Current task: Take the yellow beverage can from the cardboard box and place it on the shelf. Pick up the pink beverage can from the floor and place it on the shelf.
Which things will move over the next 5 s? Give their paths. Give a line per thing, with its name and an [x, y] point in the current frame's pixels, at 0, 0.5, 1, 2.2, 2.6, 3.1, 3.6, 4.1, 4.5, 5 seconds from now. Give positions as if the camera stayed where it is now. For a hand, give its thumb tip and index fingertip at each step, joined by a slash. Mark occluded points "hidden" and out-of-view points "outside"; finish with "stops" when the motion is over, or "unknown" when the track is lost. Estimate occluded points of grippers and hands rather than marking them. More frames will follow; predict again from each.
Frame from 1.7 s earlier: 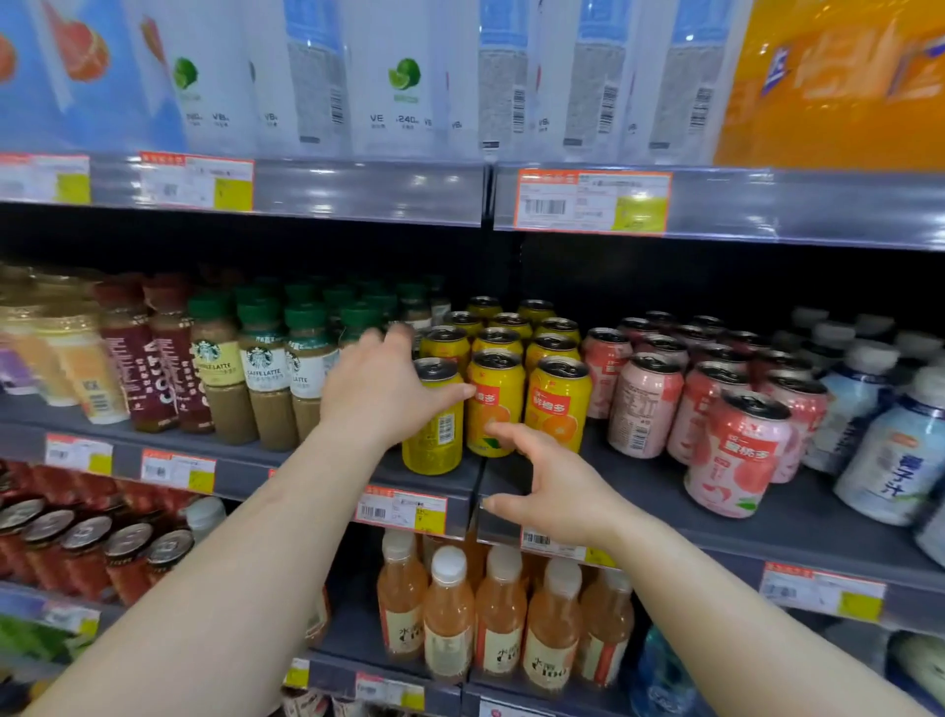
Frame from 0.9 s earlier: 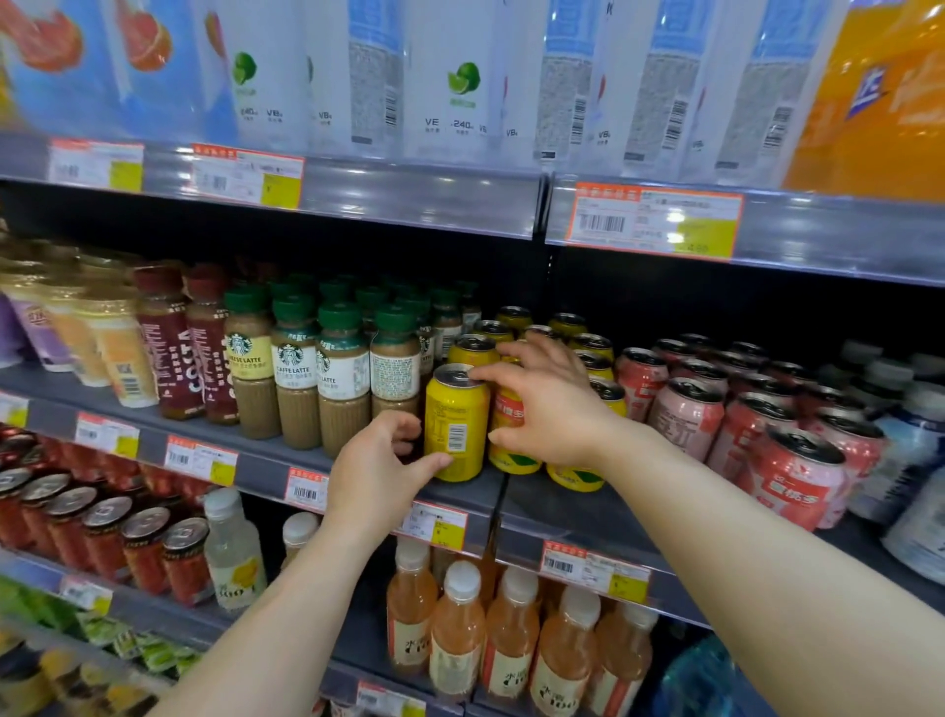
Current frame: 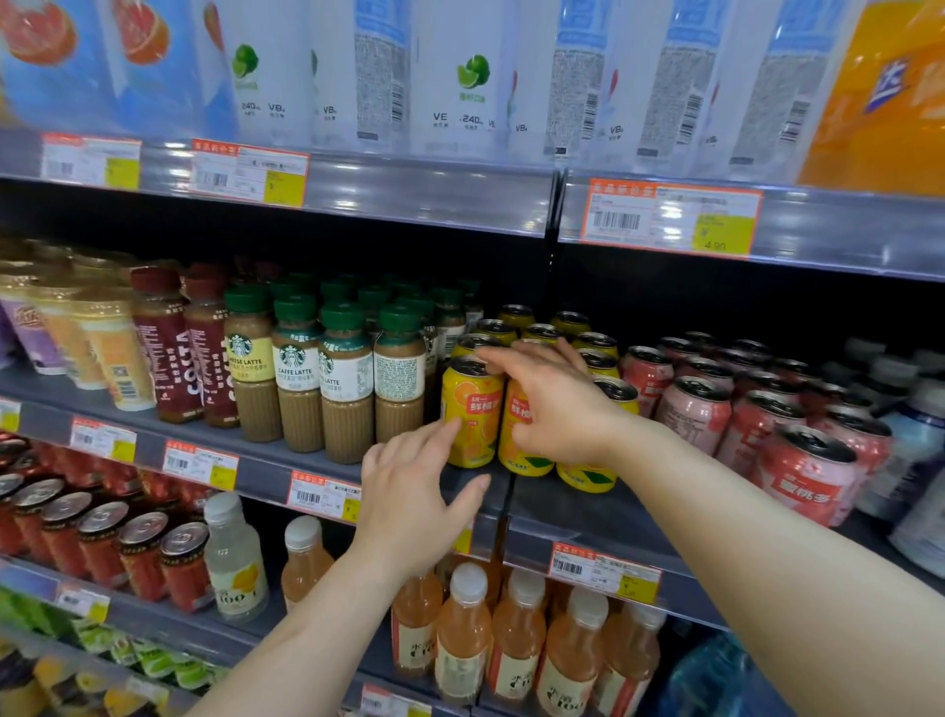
left hand: [483, 471]/[456, 411] [481, 476]/[443, 396] [488, 497]/[457, 410] outside outside outside outside outside outside outside
right hand: [517, 424]/[476, 342] [509, 423]/[463, 341] [595, 433]/[569, 360] outside outside outside outside outside outside outside

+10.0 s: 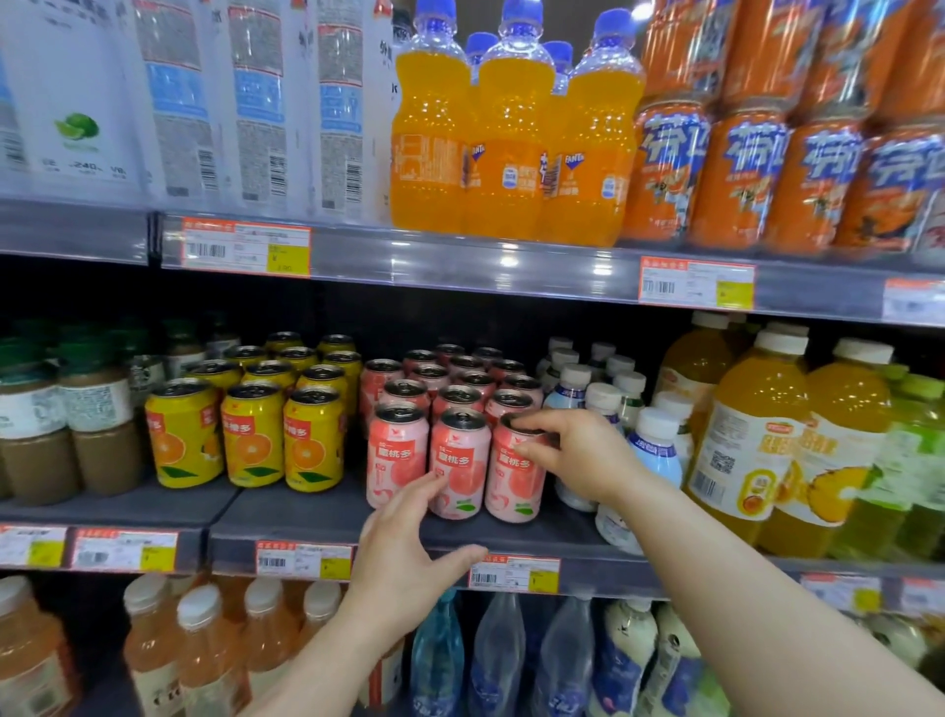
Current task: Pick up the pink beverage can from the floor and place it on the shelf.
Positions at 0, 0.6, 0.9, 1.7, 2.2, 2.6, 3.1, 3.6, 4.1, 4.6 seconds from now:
yellow beverage can: [185, 433] [185, 433] [185, 433] [185, 433] [185, 433] [187, 442] [201, 447] [211, 450] [230, 454] [230, 454]
pink beverage can: [397, 457] [397, 456] [398, 456] [329, 458] stops
pink beverage can: [458, 464] [455, 464] [454, 465] [258, 412] stops
left hand: [483, 545]/[448, 471] [397, 484]/[344, 445] [412, 482]/[352, 442] [250, 425]/[258, 355] [252, 434]/[266, 381] [203, 433]/[223, 370] [187, 426]/[216, 383] [199, 428]/[204, 378] [170, 412]/[213, 346] [222, 465]/[239, 389]
right hand: [516, 446]/[511, 419] [467, 448]/[472, 405] [464, 454]/[476, 413] [279, 418]/[317, 363] [290, 426]/[320, 383] [217, 411]/[258, 364] [215, 417]/[240, 377] [215, 417]/[240, 378] [295, 364]/[312, 343] [323, 382]/[325, 369]

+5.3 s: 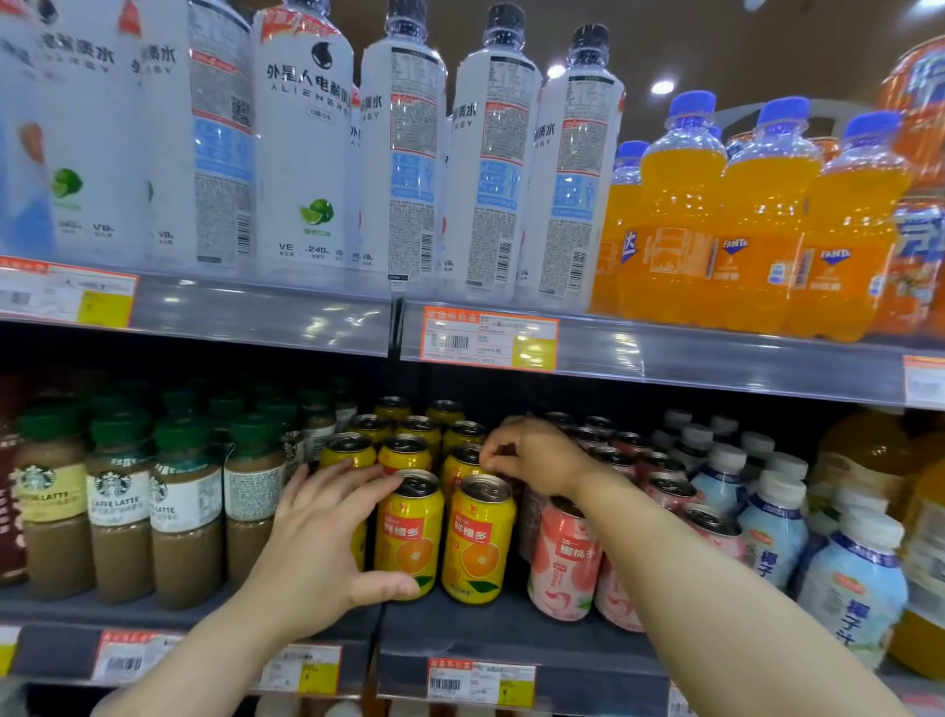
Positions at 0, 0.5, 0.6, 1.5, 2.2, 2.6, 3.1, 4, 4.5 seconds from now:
left hand: [422, 587]/[401, 476] [404, 604]/[394, 476] [402, 608]/[391, 477] [379, 615]/[369, 478] [363, 616]/[356, 478] [365, 607]/[356, 474] [421, 575]/[417, 484] [399, 575]/[407, 494] [420, 629]/[405, 512]
right hand: [483, 464]/[479, 463] [417, 457]/[411, 445] [414, 458]/[408, 446] [367, 445]/[362, 435] [355, 456]/[356, 453] [379, 457]/[379, 438] [459, 518]/[484, 461] [456, 516]/[483, 480] [530, 555]/[556, 486]

